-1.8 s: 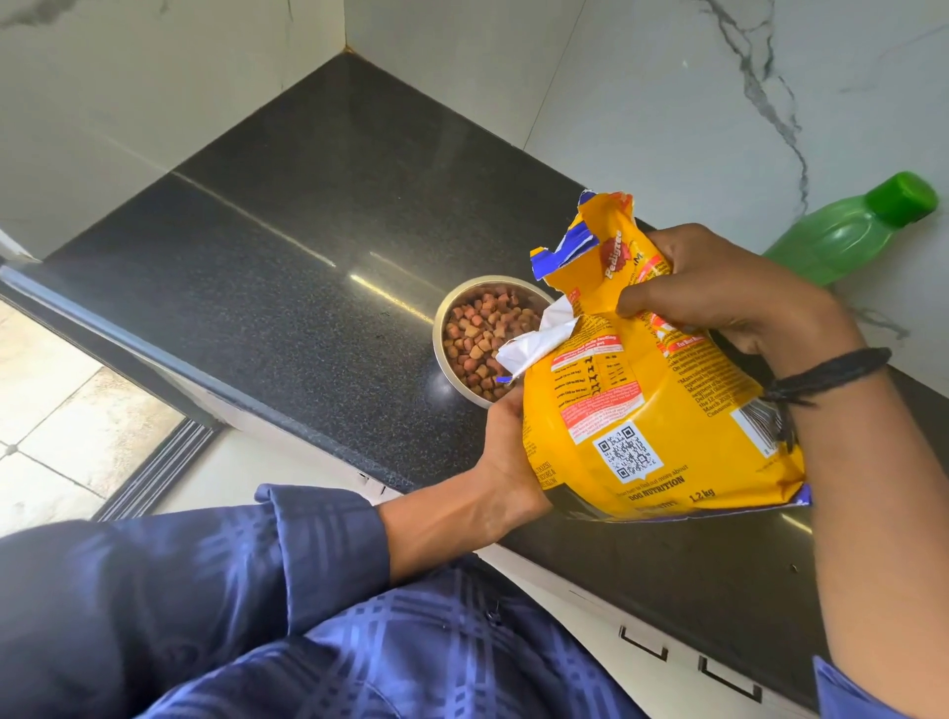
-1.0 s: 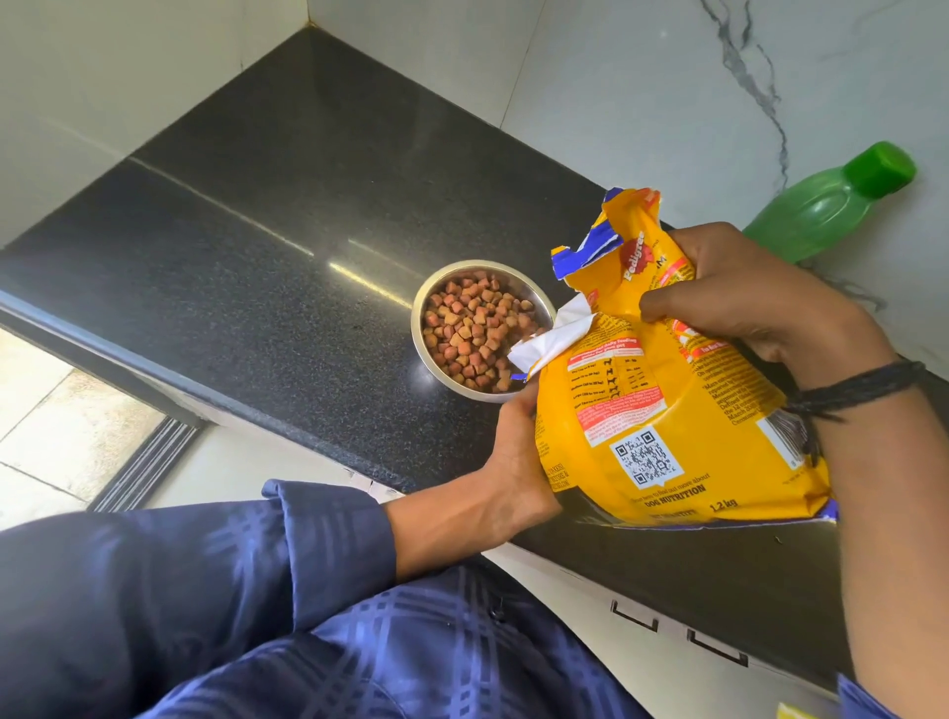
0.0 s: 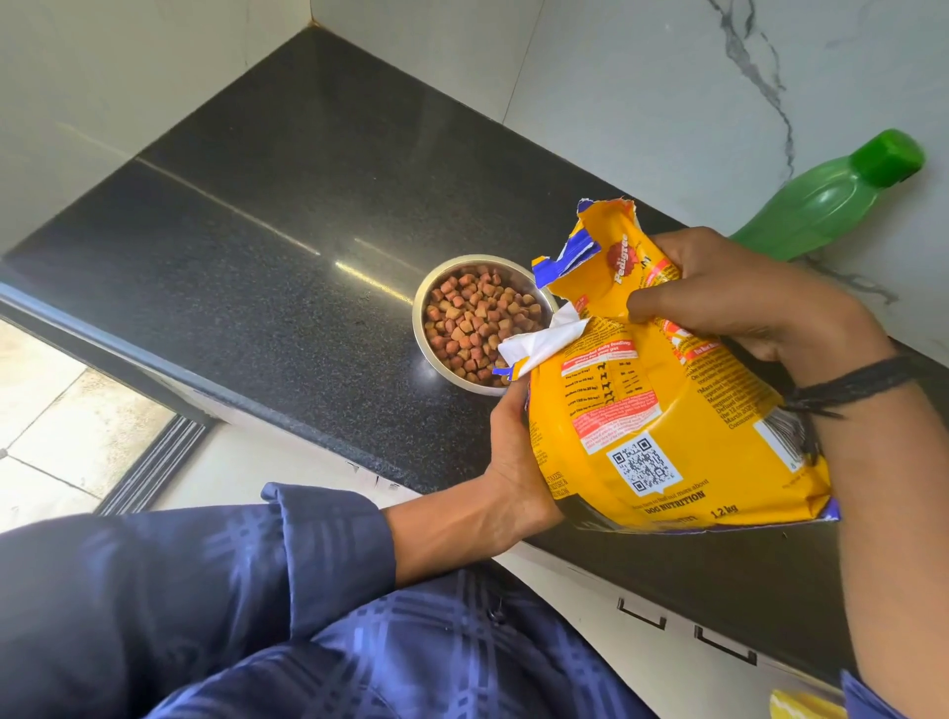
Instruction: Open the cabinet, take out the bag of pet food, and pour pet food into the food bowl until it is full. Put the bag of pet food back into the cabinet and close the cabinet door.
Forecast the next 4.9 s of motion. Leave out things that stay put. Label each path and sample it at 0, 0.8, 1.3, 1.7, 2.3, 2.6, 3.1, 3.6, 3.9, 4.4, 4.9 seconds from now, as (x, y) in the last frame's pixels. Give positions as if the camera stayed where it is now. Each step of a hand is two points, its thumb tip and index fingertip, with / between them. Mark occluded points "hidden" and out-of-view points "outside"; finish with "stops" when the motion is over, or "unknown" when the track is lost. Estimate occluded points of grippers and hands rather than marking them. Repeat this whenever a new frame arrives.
yellow pet food bag: (657, 390) (653, 381) (658, 376) (664, 397) (676, 409) (572, 326) (300, 188) (272, 179) (283, 169) outside hidden
left hand: (545, 367)/(612, 382) (558, 382)/(603, 403) (552, 363)/(611, 378) (554, 365)/(610, 379) (568, 346)/(612, 373) (452, 214)/(507, 253) (171, 22)/(190, 22) (182, 156)/(142, 131) (350, 224)/(297, 201) outside unknown
right hand: (616, 311)/(600, 293) (605, 289)/(599, 276) (618, 291)/(608, 272) (661, 302)/(654, 291) (731, 308)/(746, 288) (649, 253)/(672, 204) (376, 145)/(404, 72) (350, 237)/(403, 127) (409, 219)/(448, 120) (489, 7)/(498, 36) unknown

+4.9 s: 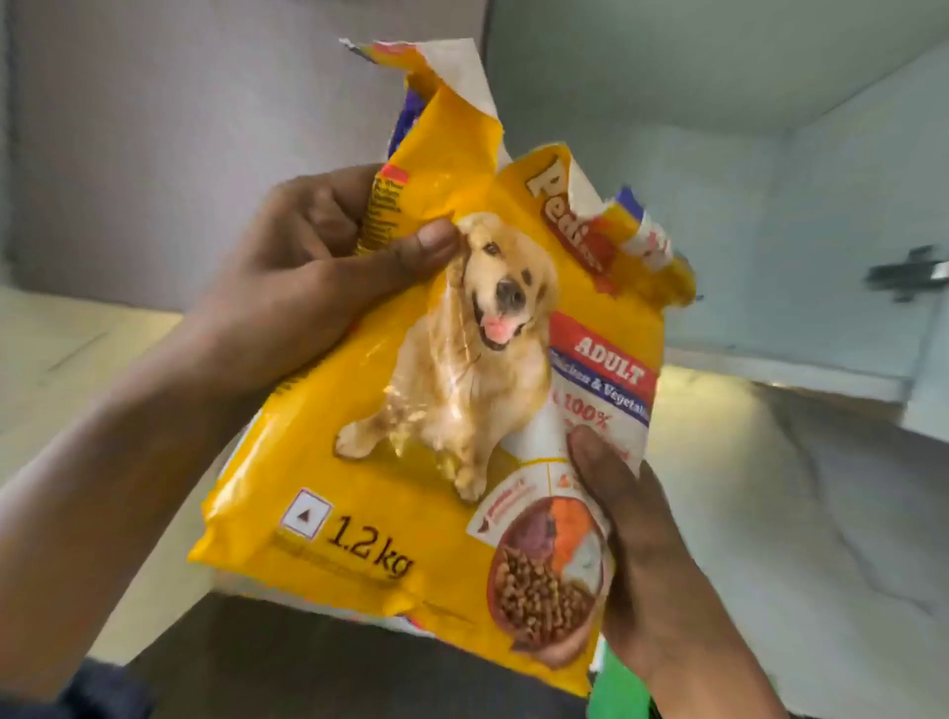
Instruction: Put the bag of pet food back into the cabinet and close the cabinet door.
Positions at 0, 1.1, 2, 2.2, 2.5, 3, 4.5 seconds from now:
yellow pet food bag: (460, 400) (600, 243) (616, 246) (616, 246) (616, 246) (616, 246) hidden
brown cabinet door with instruction sheet: (934, 371) (934, 371) (934, 371) (934, 371) hidden hidden (746, 92)
left hand: (450, 238)/(468, 230) (464, 207)/(499, 161) (478, 230)/(492, 240) (477, 230)/(492, 196) (822, 232)/(787, 185) unknown
right hand: (567, 470)/(525, 405) (608, 227)/(625, 210) (602, 324)/(604, 352) (708, 331)/(712, 345) outside unknown

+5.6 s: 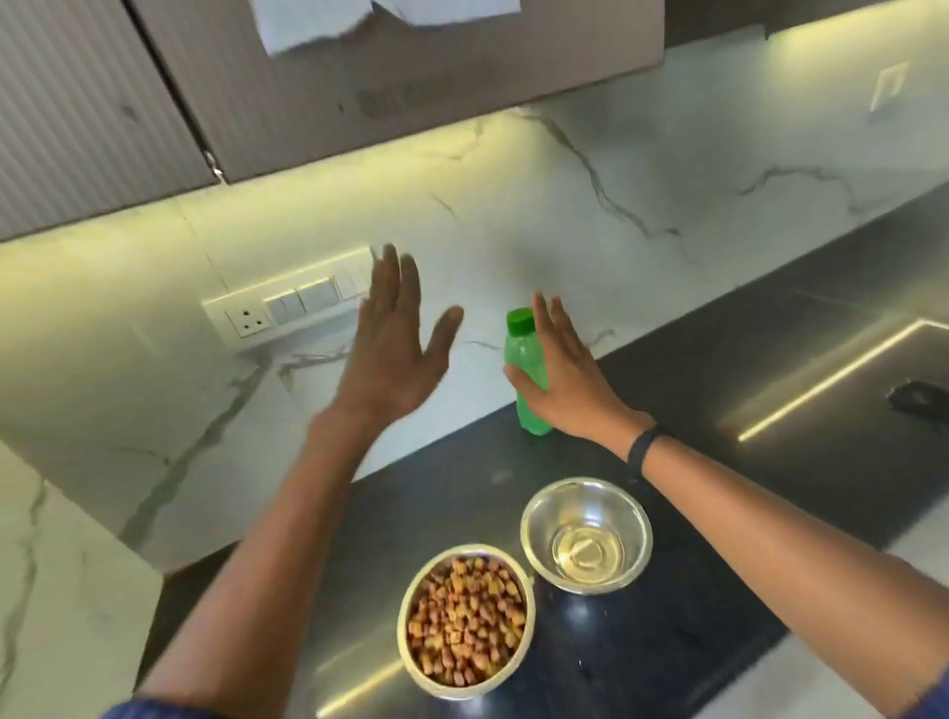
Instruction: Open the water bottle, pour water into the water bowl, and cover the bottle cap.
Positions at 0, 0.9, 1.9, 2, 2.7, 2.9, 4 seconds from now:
green plastic water bottle: (526, 375) (526, 375) (603, 406) (624, 422) (627, 432) stops
green bottle cap: (520, 322) (520, 322) (584, 351) (607, 355) (622, 355) (627, 364) (626, 362)
left hand: (454, 308)/(400, 247) (537, 309)/(513, 285) (614, 341)/(586, 344) (638, 346)/(610, 348) (634, 348)/(646, 331) (625, 325)/(621, 345) (653, 358)/(624, 348)
right hand: (507, 364)/(539, 289) (543, 367)/(557, 306) (587, 397)/(589, 349) (601, 405)/(597, 360) (602, 410)/(611, 367) stops

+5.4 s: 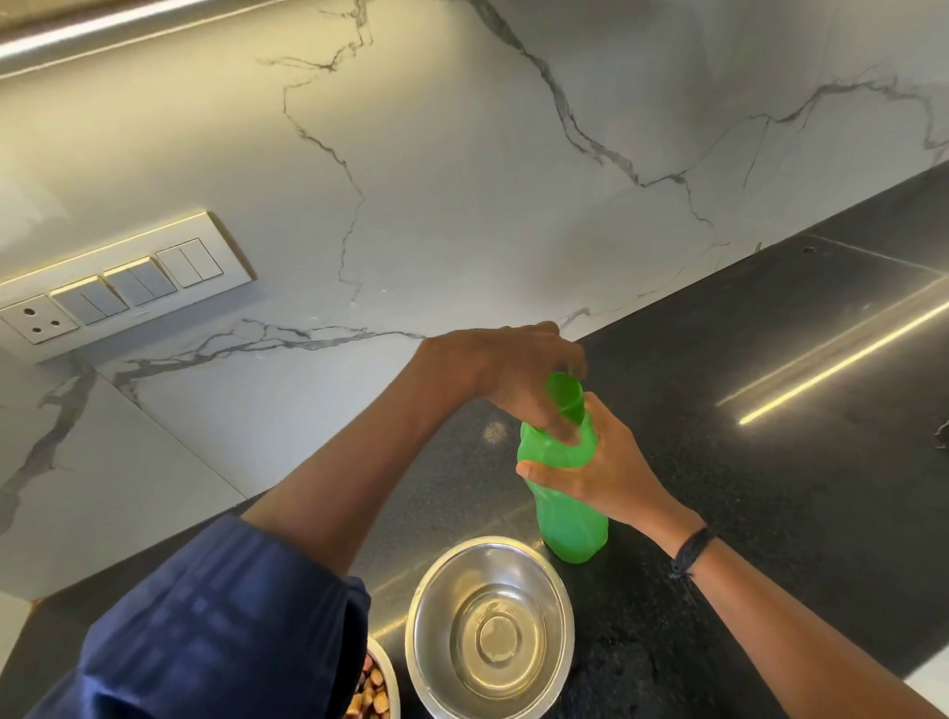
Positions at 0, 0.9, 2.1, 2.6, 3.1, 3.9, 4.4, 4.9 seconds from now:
green plastic water bottle: (565, 489) (565, 489) (565, 472) (565, 531) (577, 611) (603, 582) (617, 566) (635, 569)
green bottle cap: (560, 397) (559, 404) (351, 562) (313, 666) outside outside outside outside
left hand: (578, 432)/(576, 387) (602, 404)/(537, 390) (343, 540)/(365, 538) (288, 641)/(323, 615) outside (328, 706)/(381, 683) outside outside
right hand: (521, 469)/(545, 413) (521, 472)/(548, 410) (530, 517)/(563, 439) (548, 586)/(576, 486) (569, 680)/(567, 535) (619, 657)/(572, 524) (632, 632)/(573, 511) (646, 630)/(575, 512)

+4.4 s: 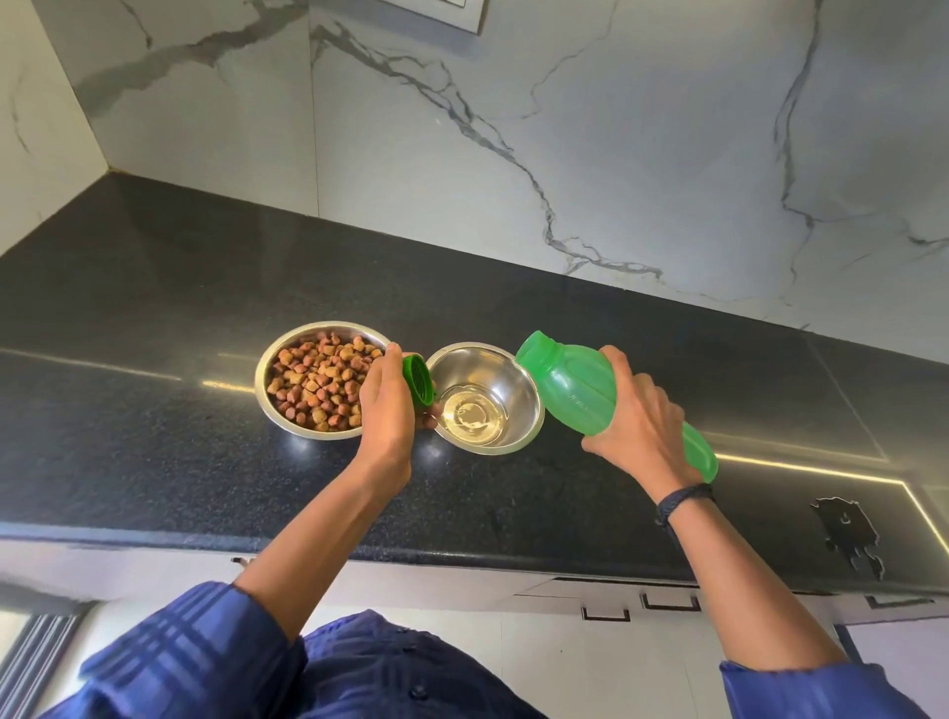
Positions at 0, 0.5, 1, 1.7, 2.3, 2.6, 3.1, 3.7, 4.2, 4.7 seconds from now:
green plastic water bottle: (608, 403) (618, 411) (626, 409) (625, 404) stops
green bottle cap: (417, 381) (421, 385) (412, 387) (398, 387) (399, 387) (404, 389) stops
left hand: (393, 346)/(415, 356) (398, 353)/(423, 365) (394, 357)/(415, 368) (374, 356)/(396, 364) (378, 357)/(395, 364) (382, 357)/(400, 368) stops
right hand: (585, 446)/(606, 354) (594, 450)/(607, 356) (600, 448)/(612, 353) (601, 443)/(613, 348) (603, 441)/(613, 344) (604, 441)/(614, 344) (604, 442)/(613, 345) (603, 441)/(610, 343) (602, 438)/(607, 341) (609, 434)/(610, 339)

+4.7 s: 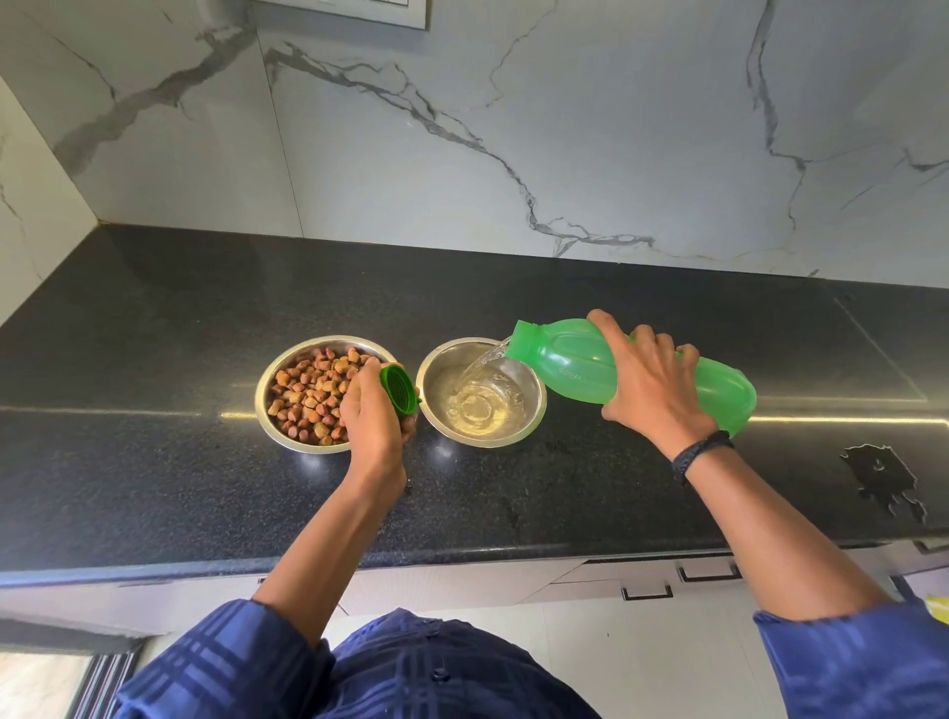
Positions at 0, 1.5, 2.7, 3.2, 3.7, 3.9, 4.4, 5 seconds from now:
right hand: (612, 410)/(599, 314) (613, 404)/(599, 307) (621, 404)/(601, 309) (616, 404)/(598, 309) (621, 406)/(600, 309) (620, 403)/(599, 309) (621, 401)/(599, 308) (627, 398)/(598, 308)

